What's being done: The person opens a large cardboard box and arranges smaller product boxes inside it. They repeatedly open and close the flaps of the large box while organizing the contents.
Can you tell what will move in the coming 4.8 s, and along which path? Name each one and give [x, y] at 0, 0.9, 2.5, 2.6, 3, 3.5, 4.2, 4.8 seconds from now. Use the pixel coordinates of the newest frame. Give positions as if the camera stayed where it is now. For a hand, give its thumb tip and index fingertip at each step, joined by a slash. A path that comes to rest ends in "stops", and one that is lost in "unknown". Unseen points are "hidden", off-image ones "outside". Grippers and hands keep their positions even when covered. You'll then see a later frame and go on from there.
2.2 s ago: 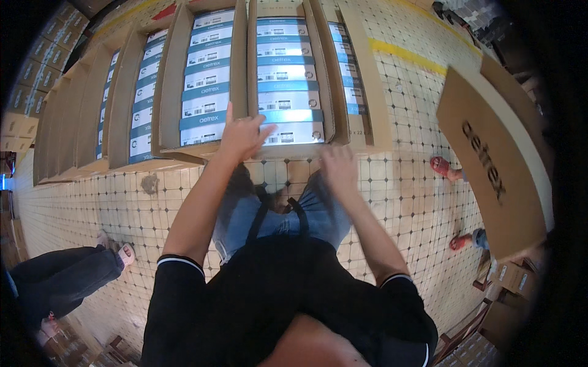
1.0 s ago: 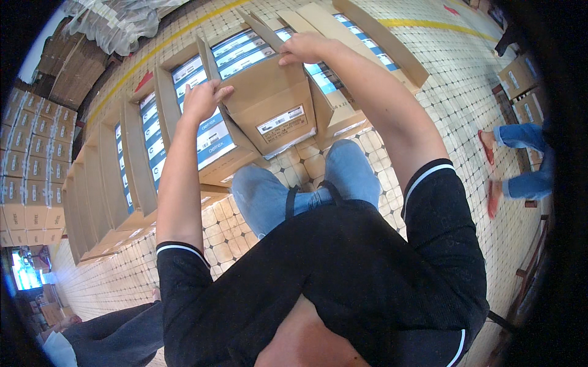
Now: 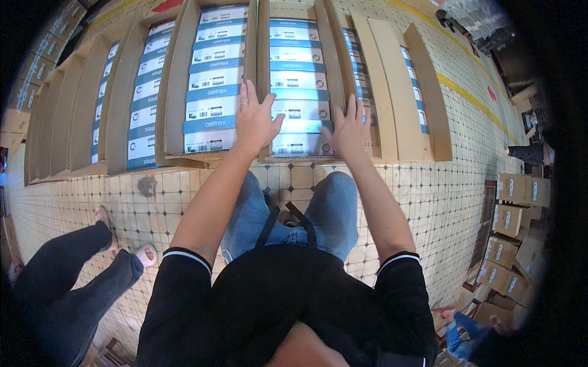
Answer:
cardboard carton of shoe boxes: [297, 87] [293, 89] [291, 69] [293, 72] [293, 74] stops
cardboard carton of shoe boxes: [360, 87] [360, 87] [360, 87] [360, 87] [360, 87] [353, 83] stops
left hand: [278, 110]/[272, 98] [260, 75]/[261, 68] [257, 79]/[260, 74] [258, 77]/[260, 72] [257, 75]/[259, 71] [248, 75]/[246, 66] [339, 116]/[337, 102] [337, 105]/[336, 94]
right hand: [325, 125]/[339, 111] [329, 158]/[339, 143] unknown

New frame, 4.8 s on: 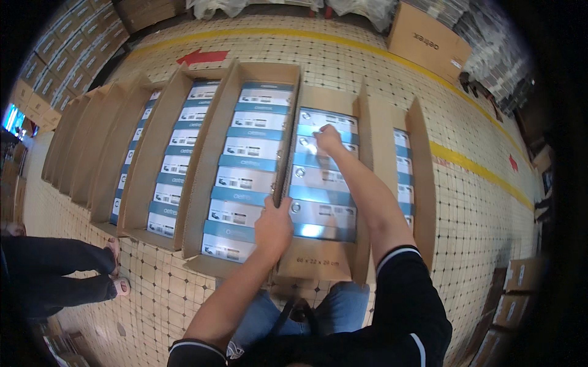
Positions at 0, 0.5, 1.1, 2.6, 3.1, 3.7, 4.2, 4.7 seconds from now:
cardboard carton of shoe boxes: [323, 179] [325, 180] [323, 182] [332, 166] [332, 158] [324, 167] [325, 185] [325, 206]
left hand: [284, 215]/[287, 202] [284, 216]/[285, 203] [289, 207]/[290, 193] [292, 80]/[288, 68] [292, 82]/[289, 70] [281, 224]/[278, 223] [292, 212]/[281, 193] [284, 212]/[275, 204]
right hand: [310, 132]/[321, 131] [306, 171]/[308, 171] [341, 255]/[347, 246] [418, 102]/[417, 98] [418, 99]/[417, 97] [359, 229]/[359, 222] [309, 253]/[320, 235] [306, 301]/[318, 295]

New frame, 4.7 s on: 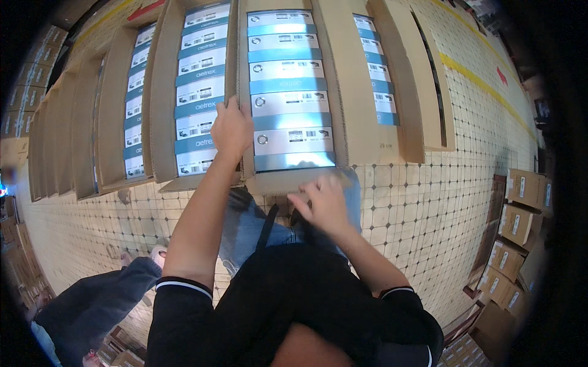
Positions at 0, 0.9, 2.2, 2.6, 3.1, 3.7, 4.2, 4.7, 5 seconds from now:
cardboard carton of shoe boxes: [289, 92] [292, 93] [284, 81] [280, 75] [279, 77] [272, 57] [281, 69] [290, 76] [297, 75]
right hand: [291, 195]/[302, 185] [293, 205]/[304, 198] [290, 187]/[303, 180] [290, 131]/[291, 126] outside/[294, 6] unknown

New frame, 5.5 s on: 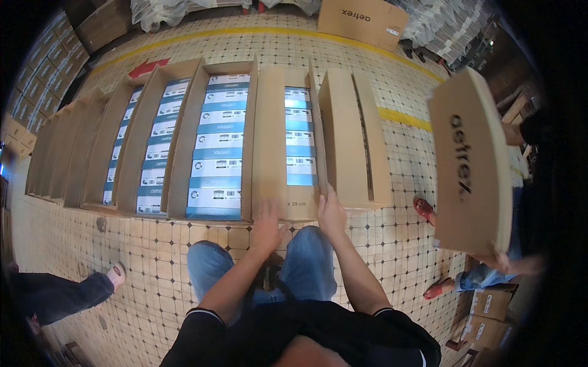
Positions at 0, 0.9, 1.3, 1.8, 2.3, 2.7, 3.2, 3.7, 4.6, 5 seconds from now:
cardboard carton of shoe boxes: [289, 142] [292, 142] [290, 137] [290, 135] [292, 146] [285, 144] [287, 156] stops
left hand: [287, 223]/[277, 200] [264, 198]/[268, 185] [254, 77]/[252, 64] [254, 72]/[250, 63] [276, 180]/[262, 164] [258, 161]/[249, 145] [257, 156]/[251, 155] [259, 156]/[252, 156] [260, 160]/[253, 158] [261, 161]/[253, 158]
right hand: [322, 197]/[330, 185] [329, 191]/[338, 194] [342, 78]/[353, 91] [343, 77]/[353, 89] [294, 233]/[301, 233] [286, 197]/[295, 186] [297, 251]/[306, 247] [322, 189]/[326, 175] [321, 194]/[326, 175] [320, 195]/[327, 175]

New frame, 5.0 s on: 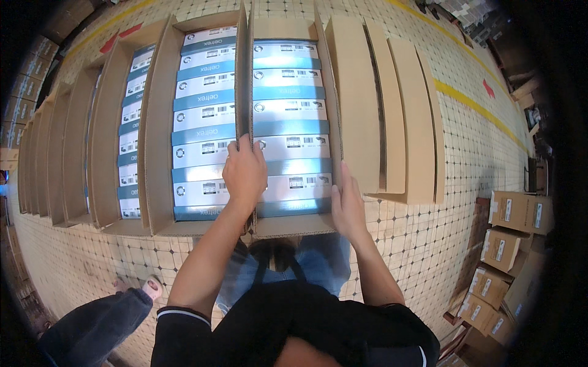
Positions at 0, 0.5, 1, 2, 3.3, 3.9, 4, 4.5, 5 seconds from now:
cardboard carton of shoe boxes: [289, 128] [291, 123] [291, 113] [290, 115] [287, 122] stops
cardboard carton of shoe boxes: [366, 110] [366, 110] [366, 110] [366, 110] [363, 107] [367, 121] [369, 126] [370, 116] [368, 123]
left hand: [257, 145]/[247, 139] [260, 150]/[249, 142] [261, 153]/[251, 142] [256, 145]/[248, 136] [355, 178]/[357, 156] [351, 197]/[338, 198] [358, 189]/[341, 191] [402, 64]/[377, 62] [404, 92]/[381, 85]
right hand: [336, 187]/[345, 162] [305, 37]/[303, 42] outside [291, 272]/[295, 269] [399, 176]/[405, 165] [401, 192]/[400, 194] [413, 185]/[412, 188] [461, 98]/[454, 102] [452, 111]/[447, 116]

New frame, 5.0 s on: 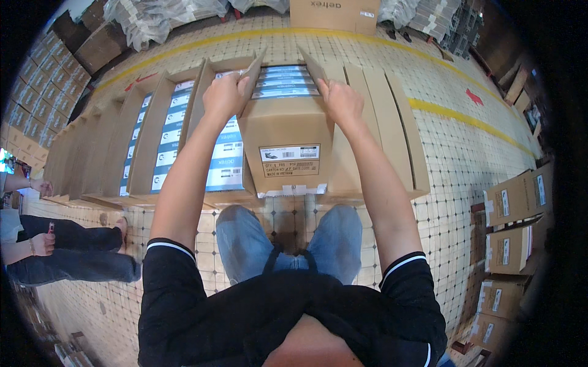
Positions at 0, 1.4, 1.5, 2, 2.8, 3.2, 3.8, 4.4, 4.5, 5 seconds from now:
cardboard carton of shoe boxes: [287, 128] [281, 138] [283, 137] [286, 139] [284, 131] [288, 141] [282, 124] [285, 128] stops
left hand: [247, 83]/[239, 87] [253, 145]/[241, 135] [253, 144]/[243, 140] [252, 144]/[242, 144] [253, 147]/[244, 145] [255, 151]/[245, 148] [253, 150]/[246, 145] stops
right hand: [319, 85]/[329, 94] [284, 229]/[294, 221] [284, 231]/[293, 226] [326, 161]/[323, 156] [316, 78]/[308, 80] [301, 67]/[293, 70] unknown

